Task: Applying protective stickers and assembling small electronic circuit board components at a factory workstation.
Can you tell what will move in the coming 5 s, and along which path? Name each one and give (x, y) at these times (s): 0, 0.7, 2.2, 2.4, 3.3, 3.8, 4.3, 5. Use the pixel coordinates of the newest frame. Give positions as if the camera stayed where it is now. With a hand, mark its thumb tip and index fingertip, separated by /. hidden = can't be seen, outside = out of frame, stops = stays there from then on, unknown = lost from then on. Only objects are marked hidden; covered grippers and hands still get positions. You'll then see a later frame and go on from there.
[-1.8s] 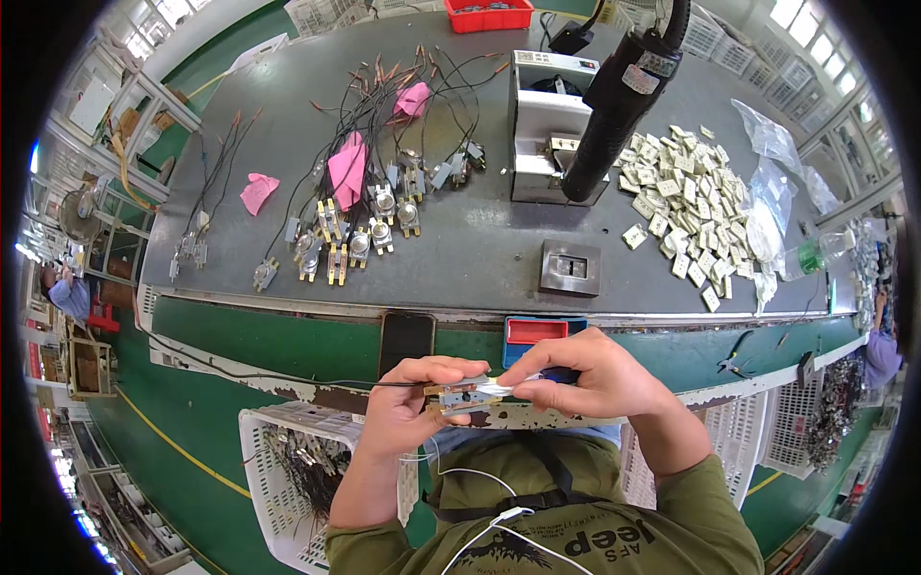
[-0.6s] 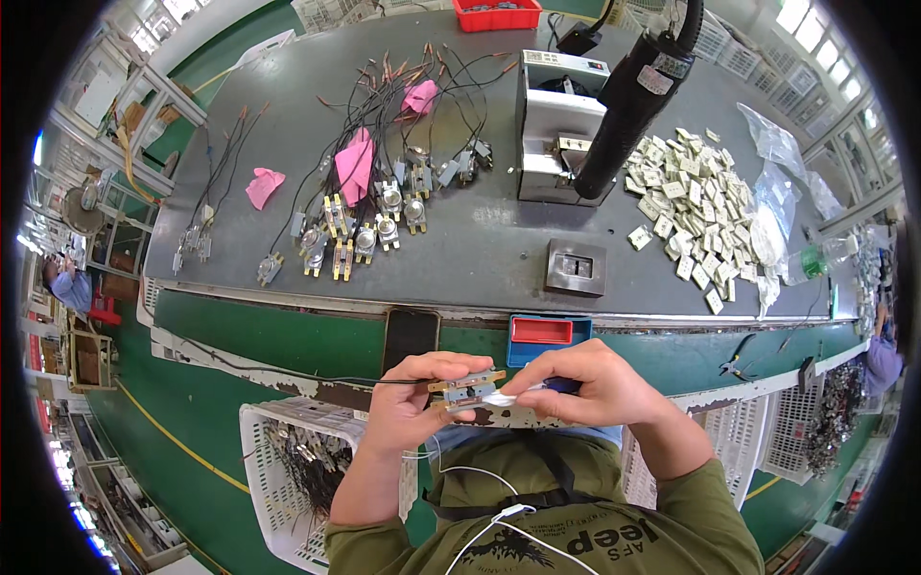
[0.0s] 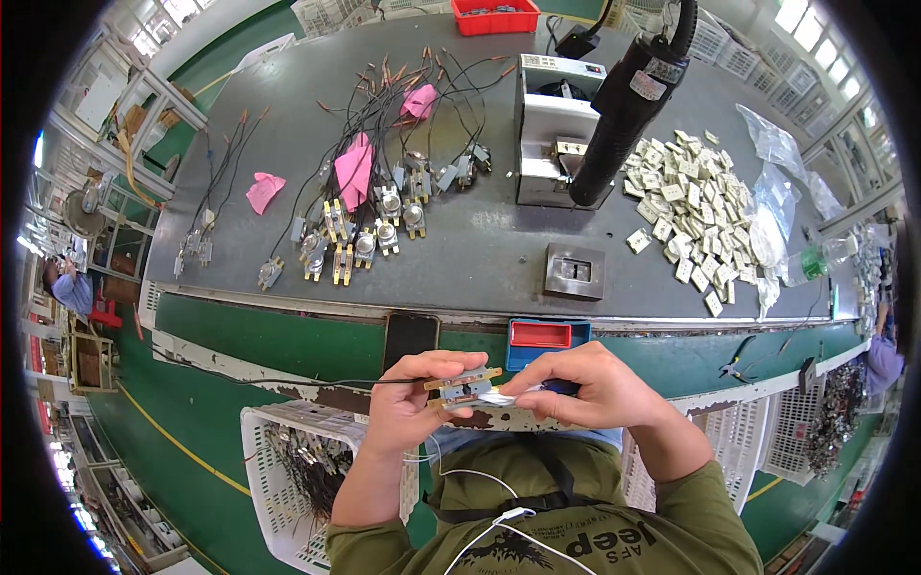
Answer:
white cloth wipe: (501, 397) (500, 399) (506, 400) (503, 402) (595, 329) (527, 352) (530, 352) (510, 339)
small blue-handled screwdriver: (554, 387) (555, 386) (560, 388) (554, 390) (557, 374) (558, 367) (557, 362) (565, 325)
right hand: (527, 401)/(513, 394) (527, 403)/(513, 392) (532, 405)/(517, 391) (528, 410)/(513, 397) (601, 333)/(596, 328) (523, 392)/(535, 301) (532, 382)/(545, 293) (524, 341)/(531, 327)

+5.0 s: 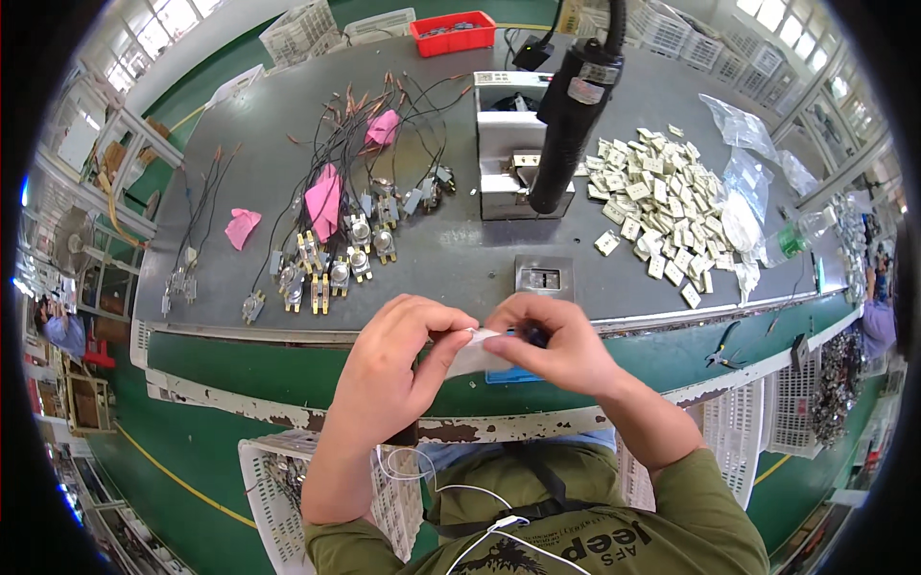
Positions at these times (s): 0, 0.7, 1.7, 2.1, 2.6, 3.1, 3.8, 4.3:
white cloth wipe: (476, 354) (492, 329) (472, 320) (472, 331) (411, 321) (421, 330) (425, 324) (456, 325)
small blue-handled screwdriver: (531, 335) (574, 307) (580, 300) (583, 310) (531, 290) (459, 381) (452, 369) hidden
left hand: (460, 335)/(462, 325) (456, 303)/(455, 299) (441, 320)/(440, 317) (441, 303)/(435, 296) (423, 314)/(416, 304) (421, 312)/(410, 302) (430, 323)/(425, 311) (463, 411)/(469, 350)
right hand: (492, 354)/(498, 339) (531, 317)/(531, 312) (529, 306)/(533, 300) (537, 300)/(533, 292) (517, 310)/(502, 276) (454, 391)/(422, 374) (448, 381)/(425, 365) (461, 369)/(449, 342)

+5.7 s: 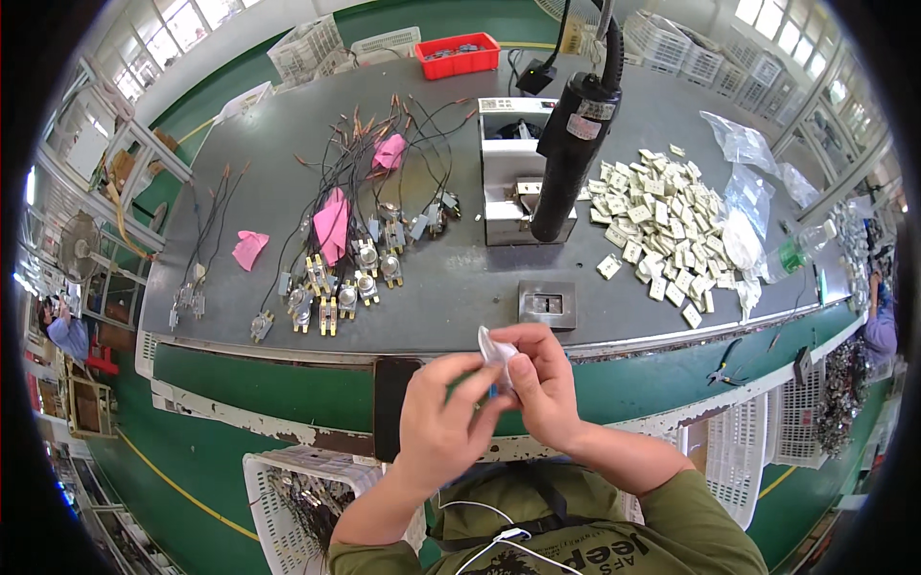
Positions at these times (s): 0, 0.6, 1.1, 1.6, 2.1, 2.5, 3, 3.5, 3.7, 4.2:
metal switch component with black wire: (366, 254) (366, 254) (361, 244) (288, 402) (364, 422) (386, 406) (450, 416) (461, 433) stops
white cloth wipe: (498, 355) (507, 377) (522, 354) (544, 359) (543, 368) (543, 366) (502, 405) (494, 416) stops
small blue-handled screwdriver: hidden (533, 385) (560, 375) (582, 365) (572, 377) (565, 385) (552, 400) (541, 411) stops
left hand: (504, 393)/(491, 377) (484, 371)/(484, 360) (372, 249)/(348, 237) (305, 384)/(280, 357) (363, 460)/(329, 401) (391, 441)/(358, 385) (461, 443)/(431, 399) (472, 458)/(445, 416) unknown
right hand: (509, 362)/(497, 339) (501, 387)/(496, 367) (529, 360)/(527, 354) (557, 368)/(558, 357) (557, 367)/(554, 363) (553, 366)/(552, 362) (525, 415)/(514, 403) (513, 425)/(503, 416) stops

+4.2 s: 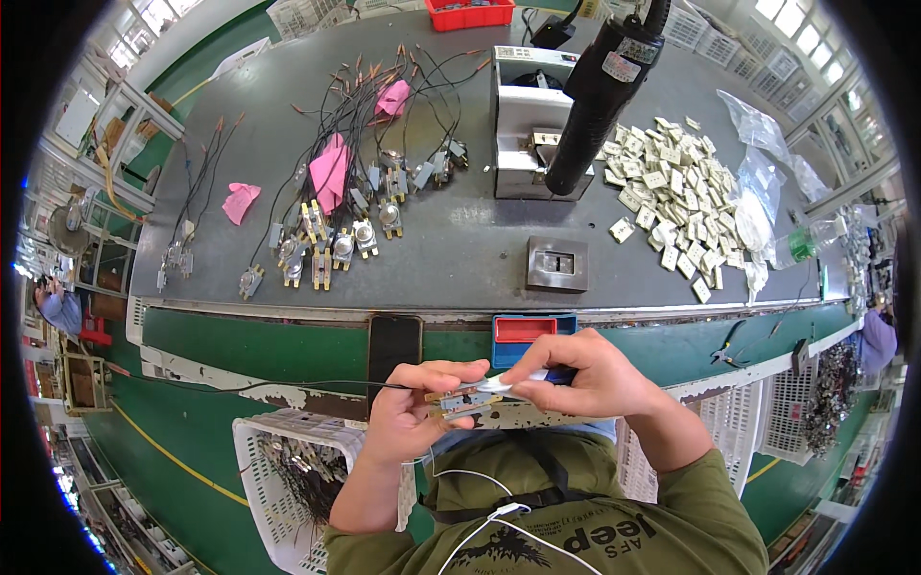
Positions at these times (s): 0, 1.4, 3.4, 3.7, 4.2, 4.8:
white cloth wipe: (499, 384) (503, 384) (520, 393) (520, 386) stops
right hand: (523, 391)/(515, 383) (527, 393)/(519, 384) (532, 397)/(528, 391) (538, 391)/(538, 384) stops

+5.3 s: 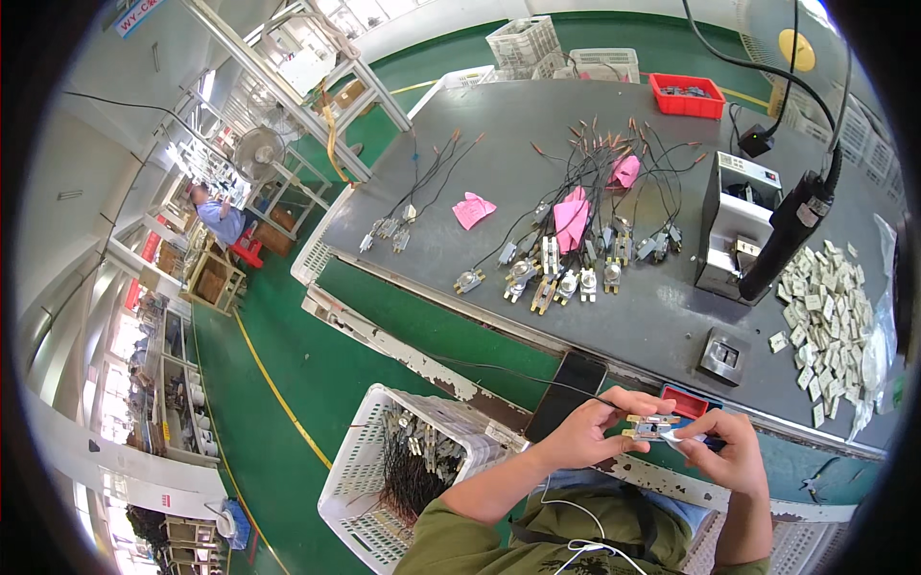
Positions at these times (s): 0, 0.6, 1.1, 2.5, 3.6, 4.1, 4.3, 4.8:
white cloth wipe: (673, 436) (673, 436) (673, 436) (722, 415) (700, 415) stops
right hand: (682, 444)/(683, 438) (682, 448)/(685, 442) (682, 445)/(684, 437) (730, 414)/(731, 413) (709, 420)/(710, 419) stops

